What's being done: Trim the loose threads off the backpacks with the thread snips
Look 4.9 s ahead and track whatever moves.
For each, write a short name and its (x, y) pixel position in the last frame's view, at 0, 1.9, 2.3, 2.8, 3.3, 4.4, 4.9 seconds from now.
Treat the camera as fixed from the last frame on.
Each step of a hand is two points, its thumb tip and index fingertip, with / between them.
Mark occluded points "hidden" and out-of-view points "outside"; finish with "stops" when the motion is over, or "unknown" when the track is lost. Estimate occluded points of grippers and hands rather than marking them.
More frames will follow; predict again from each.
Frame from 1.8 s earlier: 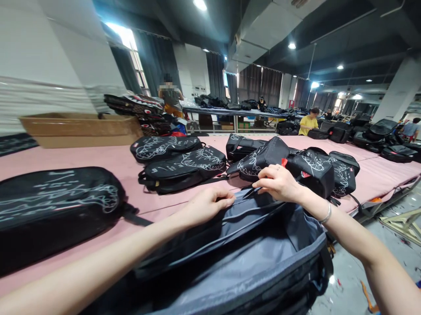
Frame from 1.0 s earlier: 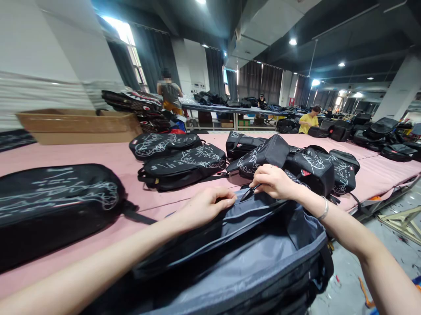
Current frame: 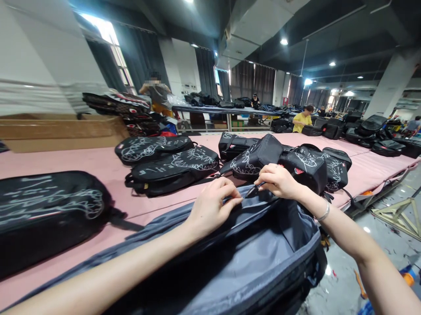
camouflage backpack with grey lining: (227, 258) (173, 237) (194, 275) (196, 287) (194, 281) (190, 280) (191, 275)
black thread snips with red tag: (255, 188) (305, 224) (270, 311) (277, 311) outside outside outside
left hand: (241, 197)/(238, 203) (165, 258)/(169, 248) outside outside (242, 314)/outside outside outside
right hand: (258, 187)/(257, 186) (299, 216)/(294, 218) (255, 309)/outside (264, 306)/outside outside/(270, 313) outside outside/(270, 314)

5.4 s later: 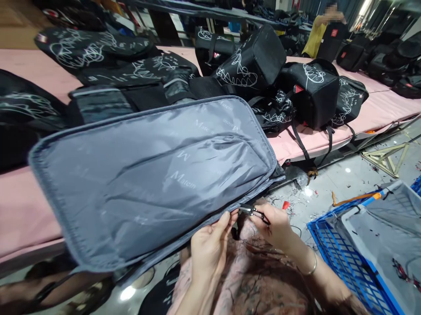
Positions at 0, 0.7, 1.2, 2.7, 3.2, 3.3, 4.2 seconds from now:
black thread snips with red tag: (253, 212) (243, 211) (241, 212) (229, 178) (228, 176) (232, 181) (224, 194)
left hand: (232, 214)/(229, 213) (228, 219)/(228, 216) (220, 216)/(220, 210) (204, 217)/(205, 203) (199, 202)/(201, 199) (187, 201)/(191, 199) (125, 212)/(154, 221)
right hand: (253, 219)/(251, 213) (248, 223)/(245, 216) (238, 220)/(240, 212) (229, 180)/(229, 184) (223, 182)/(227, 178) (225, 190)/(231, 179) (220, 199)/(224, 196)

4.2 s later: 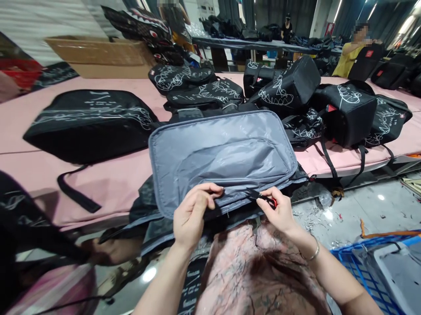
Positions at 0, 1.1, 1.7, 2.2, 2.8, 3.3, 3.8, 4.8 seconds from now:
black thread snips with red tag: (261, 197) (247, 215) (283, 194) (278, 192) (282, 196) (289, 188) (280, 195) (301, 169)
left hand: (201, 196)/(213, 208) (218, 212)/(222, 211) (257, 188)/(257, 186) (255, 182)/(254, 189) (258, 190)/(257, 190) (261, 192)/(260, 187) (263, 186)/(262, 189) (249, 184)/(254, 183)
right hand: (259, 200)/(261, 198) (244, 220)/(242, 216) (280, 197)/(283, 190) (278, 196)/(278, 191) (278, 198)/(279, 194) (276, 184)/(280, 192) (283, 199)/(281, 195) (295, 171)/(294, 171)

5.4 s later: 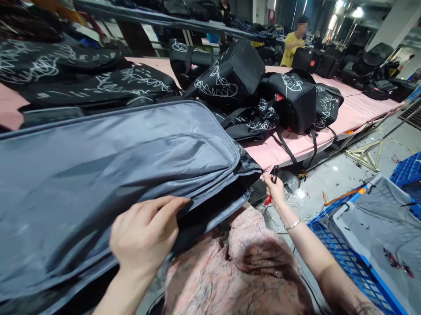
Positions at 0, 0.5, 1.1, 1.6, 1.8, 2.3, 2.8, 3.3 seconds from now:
camouflage backpack with grey lining: (125, 197) (104, 189) (76, 202) (145, 185) (149, 183) (157, 180) (133, 191) (152, 230)
black thread snips with red tag: (274, 175) (255, 189) (252, 196) (253, 197) (253, 196) (257, 194) (266, 187) (260, 174)
left hand: (173, 204)/(186, 200) (134, 188)/(151, 182) (114, 188)/(135, 182) (102, 295)/(94, 294) (84, 308)/(86, 311) (88, 307)/(95, 311) outside outside
right hand: (265, 175)/(263, 177) (244, 192)/(247, 194) (239, 196)/(246, 196) (238, 201)/(248, 203) (238, 202)/(247, 202) (242, 200)/(250, 200) (253, 183)/(254, 180) (246, 181)/(243, 182)

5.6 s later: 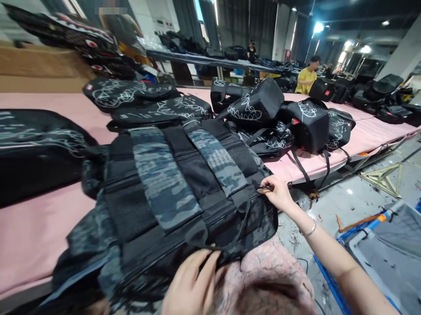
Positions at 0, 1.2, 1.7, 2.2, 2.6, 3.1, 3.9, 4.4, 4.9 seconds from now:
camouflage backpack with grey lining: (181, 201) (179, 195) (174, 198) (178, 212) (176, 197) (176, 200) (166, 209) (175, 202) (178, 200)
black thread snips with red tag: (267, 188) (276, 214) (271, 218) (274, 209) (246, 209) (253, 197) (240, 223) (189, 263) (177, 273)
right hand: (262, 187)/(263, 187) (265, 213)/(266, 212) (264, 217)/(262, 214) (266, 209)/(267, 206) (245, 206)/(238, 199) (245, 197)/(241, 200) (240, 227)/(236, 217) (205, 257)/(194, 258) (187, 266)/(181, 265)

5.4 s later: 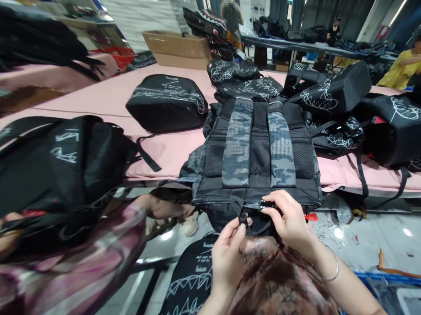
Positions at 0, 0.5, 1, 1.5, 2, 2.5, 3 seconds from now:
black thread snips with red tag: (261, 206) (254, 213) (253, 214) (289, 204) (302, 223) (302, 226) (296, 216)
left hand: (244, 224)/(242, 218) (245, 223)/(244, 216) (244, 225)/(244, 218) (236, 224)/(223, 209) (275, 218)/(273, 211) (279, 223)/(277, 216) (274, 227)/(272, 224)
right hand: (267, 206)/(262, 204) (262, 215)/(257, 211) (264, 215)/(260, 213) (288, 207)/(285, 205) (298, 226)/(299, 222) (299, 226)/(297, 224) (297, 220)/(291, 218)

